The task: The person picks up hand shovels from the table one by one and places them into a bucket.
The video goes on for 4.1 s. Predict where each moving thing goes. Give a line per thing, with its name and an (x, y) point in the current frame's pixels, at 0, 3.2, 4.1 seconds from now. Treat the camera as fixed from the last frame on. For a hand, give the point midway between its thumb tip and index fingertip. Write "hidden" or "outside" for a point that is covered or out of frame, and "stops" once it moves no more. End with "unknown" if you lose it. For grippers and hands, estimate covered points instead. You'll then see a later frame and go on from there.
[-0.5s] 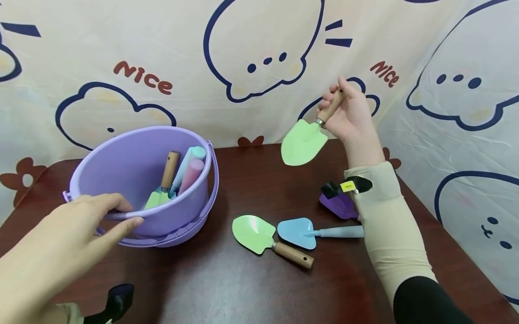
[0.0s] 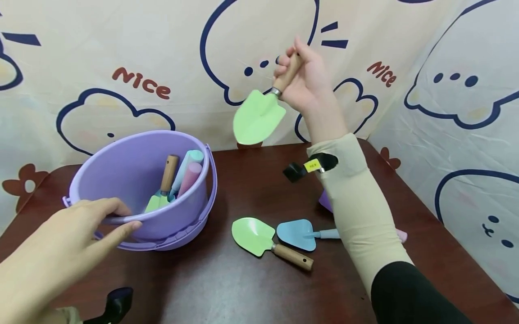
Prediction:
green shovel with wooden handle: (270, 99) hidden (154, 185)

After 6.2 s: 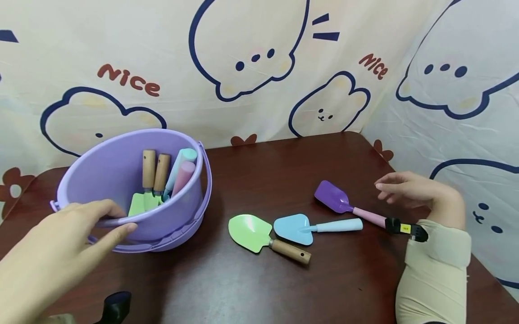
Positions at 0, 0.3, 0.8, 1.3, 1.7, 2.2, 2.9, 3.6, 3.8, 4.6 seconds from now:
purple shovel with pink handle: (354, 210) (354, 210) (355, 213) (353, 209) (353, 204) (350, 203) (350, 191) (347, 173) (347, 165) (338, 153)
right hand: (372, 186) (378, 202) (376, 219) (373, 218) (367, 213) (355, 210) (355, 200) (353, 183) (352, 176) (340, 166)

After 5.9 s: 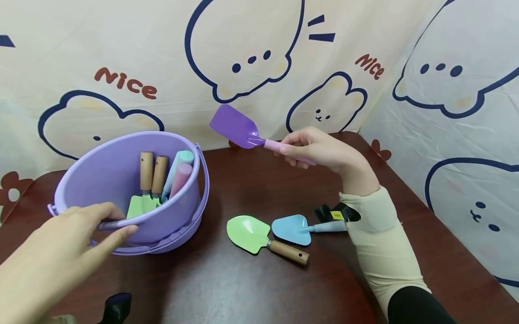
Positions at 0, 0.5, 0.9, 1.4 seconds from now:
purple shovel with pink handle: (265, 143) (232, 142) (204, 146) (175, 143)
right hand: (275, 155) (245, 149) (220, 149) (190, 144)

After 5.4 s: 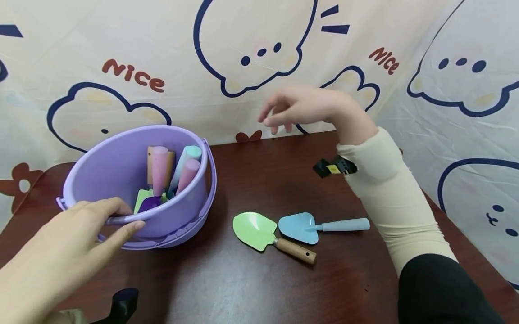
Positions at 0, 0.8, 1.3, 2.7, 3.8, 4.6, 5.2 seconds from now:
light blue shovel: (320, 227) (320, 227) (320, 227) (320, 226) (319, 221) (320, 221) (321, 209)
right hand: (258, 122) (322, 172) (340, 208) (340, 227) (337, 230) (334, 226) (332, 214)

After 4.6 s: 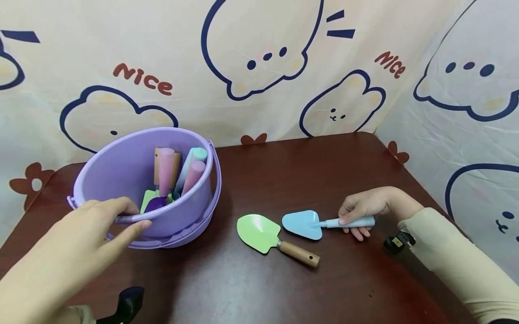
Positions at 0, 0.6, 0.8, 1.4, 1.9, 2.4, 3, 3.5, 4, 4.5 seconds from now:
light blue shovel: (324, 224) (326, 212) (325, 208) (319, 187) (308, 177) (296, 162) (276, 154) (256, 148) (224, 143) hidden
right hand: (339, 230) (337, 217) (336, 212) (331, 192) (320, 181) (309, 167) (292, 157) (274, 148) (242, 141) unknown

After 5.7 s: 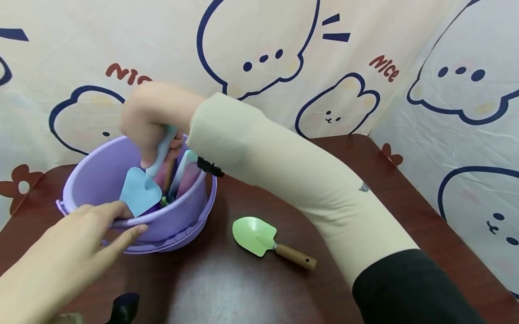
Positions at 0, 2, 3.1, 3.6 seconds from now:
light blue shovel: (149, 176) (154, 193) stops
right hand: (150, 160) (148, 173) (194, 122) (251, 140)

